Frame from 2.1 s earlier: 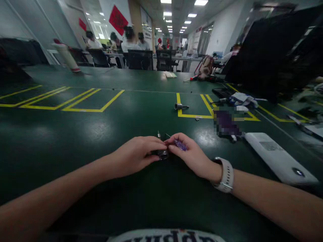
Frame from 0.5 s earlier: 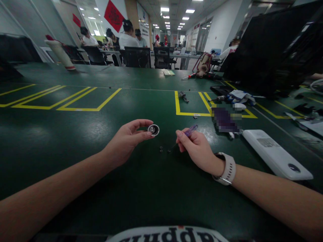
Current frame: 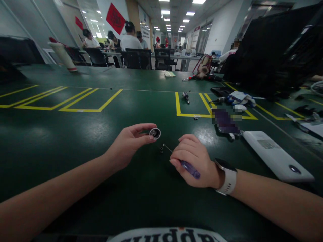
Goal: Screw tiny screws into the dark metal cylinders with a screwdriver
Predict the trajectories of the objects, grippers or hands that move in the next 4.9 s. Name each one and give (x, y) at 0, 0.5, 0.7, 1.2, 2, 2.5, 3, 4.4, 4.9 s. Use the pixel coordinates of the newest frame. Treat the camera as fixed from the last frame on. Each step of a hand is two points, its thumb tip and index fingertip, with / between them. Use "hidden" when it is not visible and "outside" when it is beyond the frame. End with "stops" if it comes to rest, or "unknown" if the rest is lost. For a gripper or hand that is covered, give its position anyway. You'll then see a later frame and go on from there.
purple-handled screwdriver: (184, 164) (180, 171) (179, 175) (180, 180) (189, 159) (185, 139) (177, 155) (176, 169) (184, 144)
dark metal cylinder with silver rim: (155, 134) (158, 141) (156, 143) (155, 143) (154, 142) (152, 139) (153, 140) (153, 142) (151, 136)
left hand: (158, 138)/(157, 127) (160, 145)/(160, 132) (159, 145)/(159, 134) (158, 144)/(159, 136) (158, 143)/(158, 135) (157, 140)/(156, 131) (157, 141)/(157, 132) (159, 140)/(158, 134) (155, 138)/(153, 130)
right hand: (172, 162)/(171, 164) (167, 167)/(166, 165) (167, 169)/(165, 168) (166, 172)/(166, 172) (176, 159)/(174, 162) (175, 137)/(174, 145) (167, 157)/(170, 160) (164, 164)/(162, 164) (174, 142)/(174, 153)

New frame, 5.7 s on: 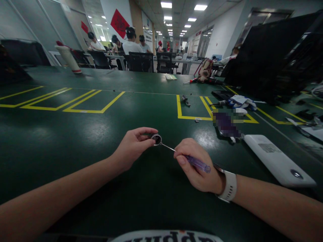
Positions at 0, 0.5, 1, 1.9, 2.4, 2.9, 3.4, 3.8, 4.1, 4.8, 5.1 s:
purple-handled screwdriver: (189, 159) (180, 162) (178, 166) (192, 120) (179, 142) (172, 148) (174, 136) (174, 149) (172, 137) (176, 144) (174, 136)
dark metal cylinder with silver rim: (156, 140) (158, 143) (156, 144) (159, 130) (153, 130) (157, 137) stops
left hand: (160, 142)/(159, 133) (160, 144)/(163, 136) (157, 143)/(162, 137) (159, 135)/(165, 129) (159, 132)/(156, 132) (156, 135)/(156, 139) (162, 138)/(157, 139) (156, 136)/(157, 140) stops
right hand: (178, 159)/(175, 162) (170, 162)/(165, 161) (167, 165)/(164, 162) (180, 120)/(177, 124) (168, 138)/(164, 144) (163, 145)/(163, 151) (173, 129)/(170, 138) (166, 146)/(164, 150) (173, 134)/(171, 140) (167, 143)/(164, 146) (174, 132)/(171, 135)

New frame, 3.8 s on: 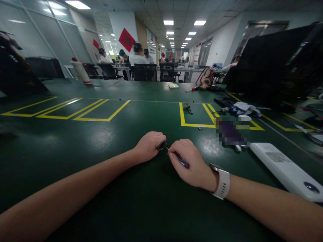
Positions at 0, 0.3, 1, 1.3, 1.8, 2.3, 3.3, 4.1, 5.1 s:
purple-handled screwdriver: (179, 157) (177, 145) (181, 152) (179, 144) (182, 147) (177, 145) (180, 146) stops
right hand: (171, 155)/(169, 159) (178, 143)/(176, 149) (172, 151)/(169, 154) (178, 140)/(176, 144) (175, 145)/(171, 150) (178, 142)/(176, 145) (175, 143)/(170, 147) (182, 140)/(179, 145) (174, 143)/(171, 148)

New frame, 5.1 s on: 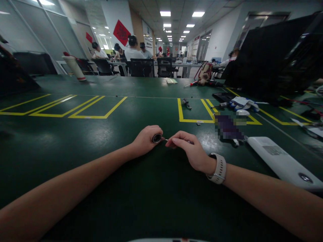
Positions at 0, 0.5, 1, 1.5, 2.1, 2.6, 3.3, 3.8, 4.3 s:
right hand: (172, 139)/(169, 144) (173, 138)/(169, 141) (174, 136)/(172, 139) (178, 134)/(177, 138) (176, 137)/(174, 142) (180, 135)/(178, 142) (171, 140)/(168, 146) (171, 140)/(169, 145) (173, 138)/(170, 143)

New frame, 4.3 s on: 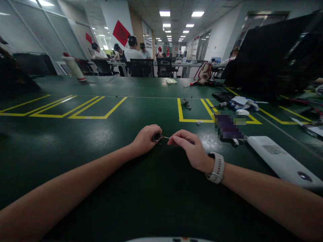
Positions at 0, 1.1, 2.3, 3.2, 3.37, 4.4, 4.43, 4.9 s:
purple-handled screwdriver: (182, 141) (178, 140) (182, 138) (185, 134) (187, 134) (178, 157) (178, 160) (174, 188)
dark metal cylinder with silver rim: (156, 136) (158, 138) (152, 131) (148, 125) (148, 129) (152, 139) (152, 140) (151, 147)
left hand: (161, 137)/(159, 138) (158, 138)/(159, 140) (161, 131)/(155, 131) (149, 124)/(153, 121) (148, 132)/(152, 122) (156, 142)/(157, 130) (156, 143)/(157, 131) (157, 148)/(159, 139)
right hand: (173, 138)/(170, 143) (171, 137)/(169, 142) (176, 129)/(178, 139) (169, 135)/(180, 147) (169, 133)/(179, 144) (168, 156)/(165, 159) (167, 158)/(164, 161) (162, 182)/(166, 185)

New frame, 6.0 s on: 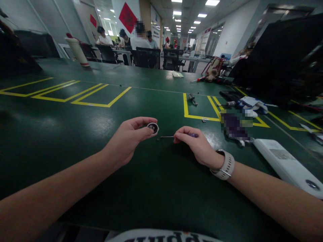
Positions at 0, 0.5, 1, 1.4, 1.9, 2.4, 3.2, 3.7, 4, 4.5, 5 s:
purple-handled screwdriver: (185, 136) (184, 142) (186, 153) (185, 155) (191, 152) (182, 140) (196, 144) (184, 157) (179, 164) (179, 167) (180, 163)
dark metal cylinder with silver rim: (152, 128) (153, 129) (157, 132) (158, 135) (155, 134) (152, 127) (155, 129) (160, 134) (160, 136) stops
left hand: (159, 129)/(158, 121) (156, 130)/(158, 122) (160, 133)/(158, 126) (163, 134)/(163, 130) (159, 131)/(161, 127) (153, 127)/(154, 120) (159, 130)/(156, 123) (163, 135)/(162, 126) (161, 135)/(162, 130) stops
right hand: (175, 134)/(175, 139) (174, 142)/(175, 148) (176, 151)/(172, 155) (174, 153)/(171, 155) (178, 148)/(175, 152) (172, 136)/(167, 141) (182, 136)/(176, 149) (172, 153)/(165, 154) (169, 158)/(165, 159) (169, 159)/(164, 160) (169, 156)/(165, 158)

